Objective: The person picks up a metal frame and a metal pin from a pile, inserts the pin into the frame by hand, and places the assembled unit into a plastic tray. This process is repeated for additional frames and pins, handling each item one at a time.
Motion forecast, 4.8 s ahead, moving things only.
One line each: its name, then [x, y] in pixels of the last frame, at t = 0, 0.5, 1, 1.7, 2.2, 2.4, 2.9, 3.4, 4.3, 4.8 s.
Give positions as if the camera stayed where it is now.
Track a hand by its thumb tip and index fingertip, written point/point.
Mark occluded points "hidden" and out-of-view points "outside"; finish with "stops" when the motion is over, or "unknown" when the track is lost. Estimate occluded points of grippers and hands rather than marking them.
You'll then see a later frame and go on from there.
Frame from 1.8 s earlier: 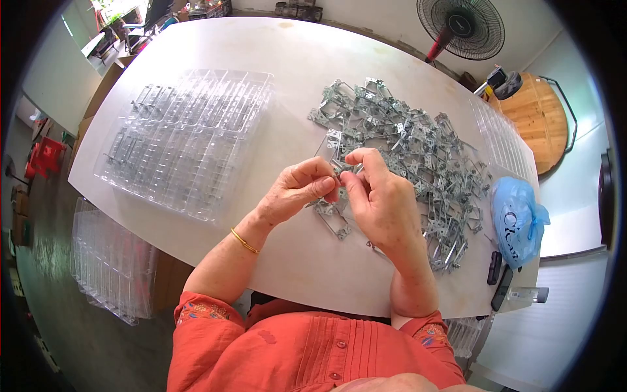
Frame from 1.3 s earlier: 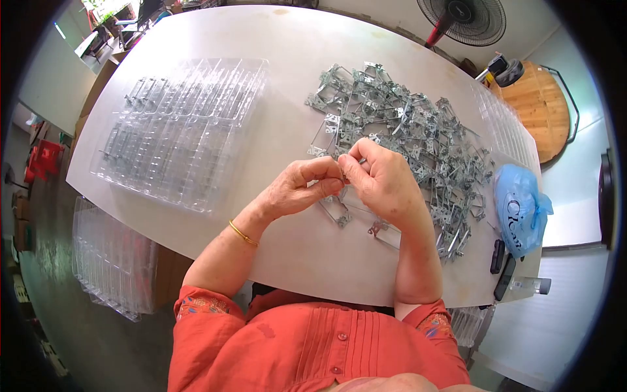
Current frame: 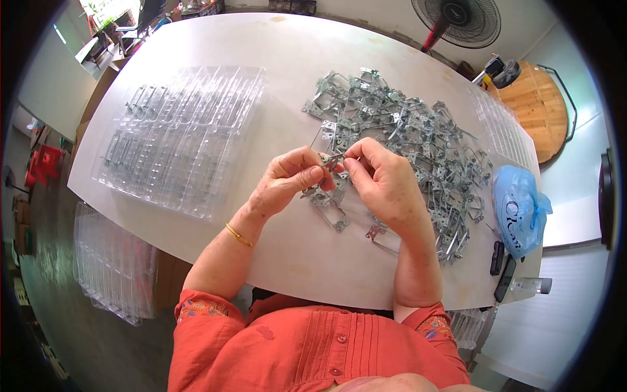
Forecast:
metal frame with perforated end plates: [328, 169] [339, 178] [325, 167] [324, 167] [323, 158] [325, 158] [313, 147] [295, 130] [320, 172] [324, 167]
thin metal pin: [343, 157] [344, 173] [358, 143] [330, 158] [330, 153] [330, 152] [329, 148] [318, 155] [346, 154] [349, 145]
left hand: [320, 171]/[323, 176] [327, 182]/[328, 186] [318, 165]/[322, 173] [319, 165]/[322, 169] [325, 171]/[320, 175] [327, 170]/[321, 173] [297, 144]/[299, 146] [278, 138]/[285, 136] [312, 154]/[324, 178] [313, 156]/[327, 174]
right hand: [355, 163]/[357, 162] [347, 157]/[344, 169] [359, 142]/[362, 145] [336, 157]/[345, 159] [338, 151]/[343, 162] [338, 153]/[346, 163] [341, 148]/[344, 157] [325, 156]/[328, 163] [358, 167]/[361, 162] [362, 152]/[366, 150]

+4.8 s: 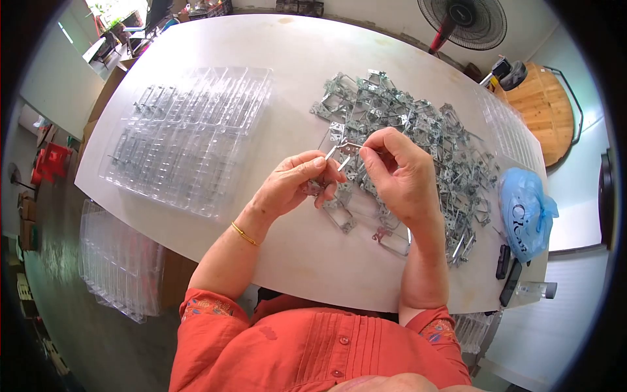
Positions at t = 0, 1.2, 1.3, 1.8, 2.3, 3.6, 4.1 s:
metal frame with perforated end plates: [331, 168] [340, 183] [345, 193] [329, 162] [331, 173] [340, 189] [348, 209]
thin metal pin: [357, 146] hidden hidden [358, 141] [356, 152] [362, 157] [358, 167]
left hand: [321, 156]/[335, 175] [345, 198]/[345, 182] [348, 207]/[350, 187] [317, 163]/[334, 148] [326, 174]/[338, 155] [337, 199]/[347, 180] [340, 220]/[358, 196]
right hand: [369, 154]/[373, 151] [359, 161]/[373, 170] [360, 155]/[372, 164] [372, 150]/[375, 151] [372, 160]/[373, 158] [362, 164]/[367, 175] [363, 150]/[370, 164]

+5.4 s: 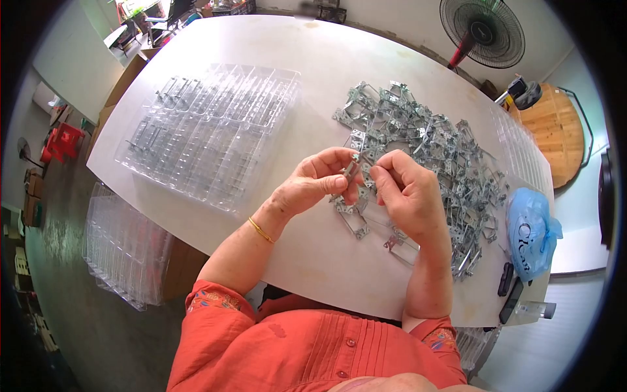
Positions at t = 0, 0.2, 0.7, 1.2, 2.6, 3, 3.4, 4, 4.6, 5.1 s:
metal frame with perforated end plates: [352, 171] [364, 165] [370, 165] [358, 166] [140, 143] hidden hidden hidden hidden hidden
thin metal pin: [368, 165] [385, 146] [384, 149] [390, 150] [445, 216] [457, 209] hidden hidden [503, 241] [501, 237]
left hand: [345, 183]/[362, 159] [354, 182]/[361, 152] [357, 175]/[354, 147] [354, 175]/[354, 170] [161, 146]/[160, 147] [175, 130]/[174, 123] [340, 215]/[349, 207] [443, 290]/[457, 280] [445, 322]/[452, 323] [443, 320]/[451, 316]
right hand: [380, 172]/[381, 176] [393, 155]/[392, 161] [395, 152]/[395, 155] [404, 148]/[406, 149] [450, 227]/[455, 224] [460, 216]/[474, 215] [396, 247]/[394, 232] [500, 244]/[505, 247] [501, 247]/[505, 248] [496, 243]/[500, 248]

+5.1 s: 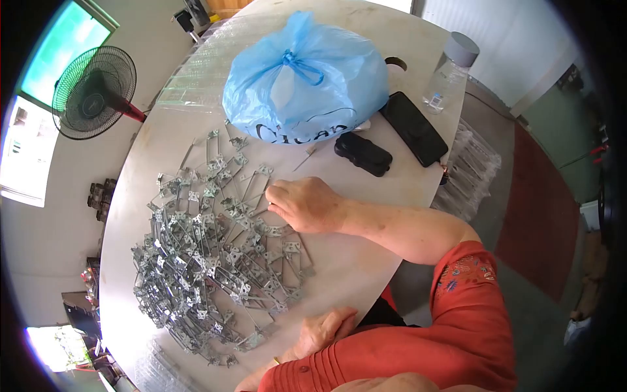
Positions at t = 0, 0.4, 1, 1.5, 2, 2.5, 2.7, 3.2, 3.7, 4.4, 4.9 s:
thin metal pin: [265, 199] [257, 209] [255, 197] [258, 194] [257, 196] [269, 192] [269, 185] [269, 203] [216, 291] [176, 370] [181, 373]
metal frame with perforated end plates: [255, 215] [255, 215] [255, 215] [253, 206] [255, 207] [257, 206] [254, 199] [255, 219] [245, 358] [212, 360] [210, 360]
left hand: [353, 319]/[351, 312] [353, 319]/[355, 306] [345, 324]/[349, 309] [342, 333]/[349, 312] [341, 333]/[349, 311] [342, 334]/[351, 313] [347, 332]/[351, 314] [347, 324]/[349, 318] [226, 357]/[215, 342] [181, 363]/[196, 354] [182, 367]/[194, 355]
right hand: [274, 209]/[282, 202] [269, 211]/[277, 204] [269, 201]/[267, 197] [271, 190]/[266, 187] [271, 191]/[270, 190] [274, 187]/[277, 185] [273, 178]/[277, 178] [276, 200]/[280, 196] [239, 357]/[235, 358] [180, 367]/[172, 367] [187, 369]/[180, 374]

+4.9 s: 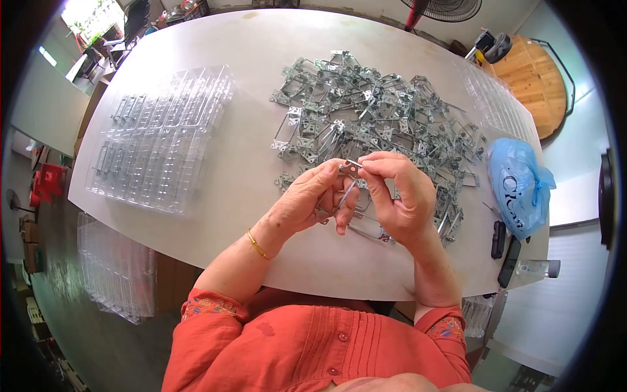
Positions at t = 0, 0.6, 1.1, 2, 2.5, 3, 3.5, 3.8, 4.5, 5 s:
metal frame with perforated end plates: [339, 190] [335, 195] [336, 185] [345, 183] [353, 192] [329, 189] [331, 187] [337, 187] [364, 211] [336, 193]
left hand: [328, 157]/[361, 172] [338, 171]/[355, 156] [339, 172]/[351, 160] [355, 188]/[358, 174] [359, 199]/[359, 178] [324, 154]/[354, 162] [327, 164]/[351, 160] [339, 177]/[352, 165] [367, 225]/[372, 202] [328, 161]/[360, 171]
right hand: [368, 173]/[373, 168] [359, 177]/[369, 181] [358, 172]/[365, 191] [359, 174]/[371, 173] [365, 177]/[367, 172] [373, 171]/[382, 164] [369, 172]/[378, 174] [365, 171]/[372, 179] [365, 177]/[377, 180] [374, 172]/[383, 166]

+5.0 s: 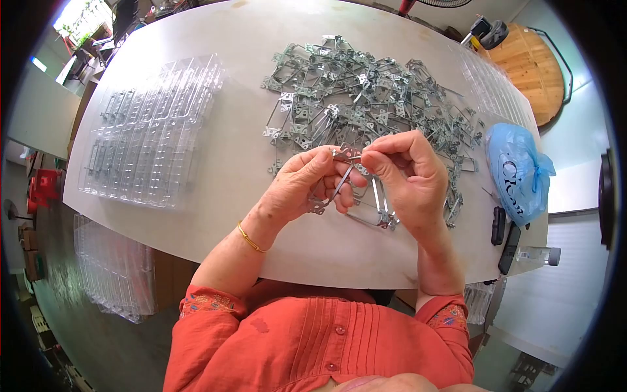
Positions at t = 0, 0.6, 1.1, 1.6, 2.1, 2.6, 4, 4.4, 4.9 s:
thin metal pin: [355, 157] [352, 164] [353, 143] [369, 139] [382, 137] [368, 141] [375, 147] [385, 142] [370, 136]
metal frame with perforated end plates: [331, 179] [339, 193] [327, 145] [349, 159] [343, 162] [347, 158] [361, 179] [337, 158] [337, 156]
left hand: [322, 146]/[356, 156] [344, 175]/[357, 162] [309, 149]/[315, 116] [316, 157]/[338, 137] [325, 150]/[330, 166] [333, 156]/[335, 170] [357, 196]/[353, 198] [319, 150]/[325, 164] [321, 155]/[326, 167]
right hand: [371, 156]/[380, 150] [358, 173]/[368, 169] [369, 147]/[376, 148] [383, 142]/[392, 141] [389, 141]/[397, 138] [379, 153]/[387, 148] [387, 149]/[394, 149] [388, 146]/[398, 139] [381, 145]/[392, 142]

